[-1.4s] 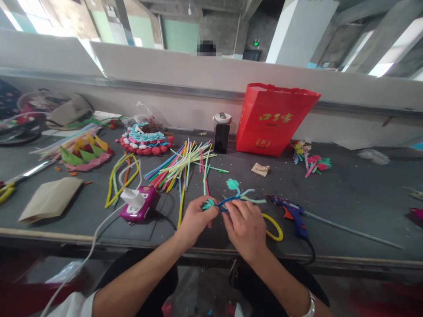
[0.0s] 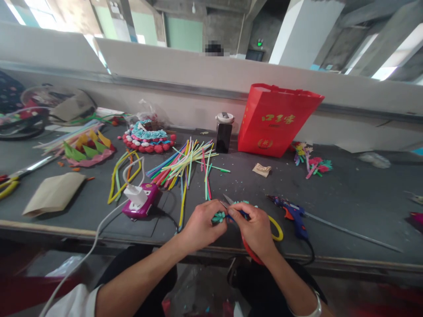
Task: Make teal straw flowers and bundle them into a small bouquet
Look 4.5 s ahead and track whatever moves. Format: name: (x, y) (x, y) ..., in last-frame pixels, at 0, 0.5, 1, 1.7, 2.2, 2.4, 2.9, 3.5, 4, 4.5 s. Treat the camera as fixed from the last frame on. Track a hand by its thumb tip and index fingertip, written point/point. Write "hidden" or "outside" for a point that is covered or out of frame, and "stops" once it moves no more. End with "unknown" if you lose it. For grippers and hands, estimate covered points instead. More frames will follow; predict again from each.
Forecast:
teal straw flower bouquet with blue stem: (228, 214) (231, 212) (232, 217) (225, 198) (227, 203) (227, 203) (225, 207) (229, 214) (230, 212) (226, 206)
left hand: (221, 220)/(228, 220) (225, 215)/(231, 210) (225, 221)/(236, 221) (218, 201)/(217, 199) (221, 207)/(222, 205) (221, 207)/(222, 205) (216, 209)/(222, 208) (221, 222)/(229, 223) (223, 217)/(230, 211) (217, 209)/(223, 208)
right hand: (231, 209)/(228, 213) (233, 206)/(235, 210) (230, 208)/(232, 209) (233, 211)/(229, 205) (225, 213)/(222, 217) (225, 213)/(223, 218) (227, 213)/(225, 218) (232, 207)/(231, 211) (232, 207)/(228, 208) (235, 208)/(229, 202)

